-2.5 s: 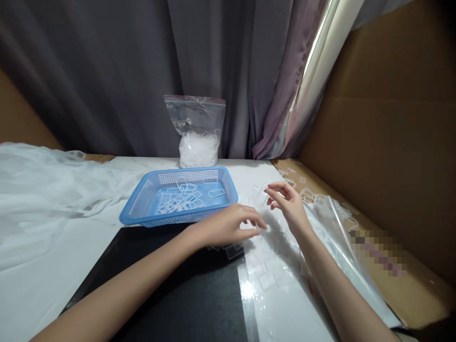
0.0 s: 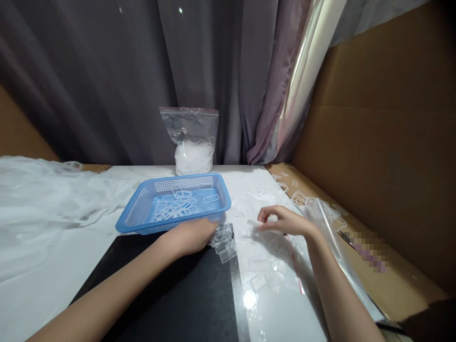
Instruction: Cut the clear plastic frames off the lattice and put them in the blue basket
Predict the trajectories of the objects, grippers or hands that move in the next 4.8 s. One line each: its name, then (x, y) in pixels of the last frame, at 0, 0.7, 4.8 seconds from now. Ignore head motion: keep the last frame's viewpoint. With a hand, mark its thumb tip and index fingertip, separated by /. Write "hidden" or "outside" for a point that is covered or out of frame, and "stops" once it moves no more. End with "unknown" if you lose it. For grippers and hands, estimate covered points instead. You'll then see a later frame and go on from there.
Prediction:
white craft knife: hidden (285, 193) outside
right hand: (260, 228)/(263, 226) (281, 179)/(279, 184) outside/(172, 331)

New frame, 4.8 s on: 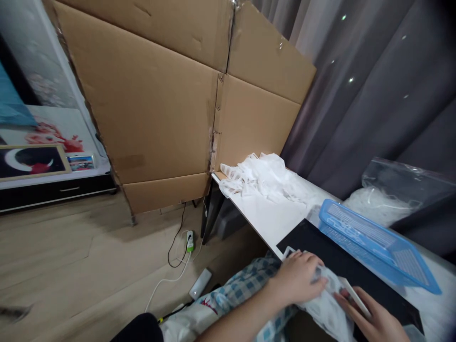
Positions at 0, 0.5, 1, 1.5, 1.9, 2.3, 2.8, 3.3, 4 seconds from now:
white craft knife: (356, 298) (399, 300) outside outside hidden outside outside outside outside
translucent lattice sheet of plastic frames: (324, 299) (330, 297) (355, 295) (366, 281) outside (353, 297) (353, 297) (372, 304) (386, 296)
left hand: (331, 288)/(329, 270) (332, 291)/(321, 268) (324, 262)/(316, 248) (338, 227)/(339, 216) (406, 218)/(406, 207) (299, 257)/(312, 267) (309, 276)/(326, 283) (322, 250)/(317, 251) (331, 216)/(320, 215)
right hand: (342, 302)/(342, 299) (357, 294)/(374, 305) (419, 293)/(446, 329) outside outside outside outside outside outside

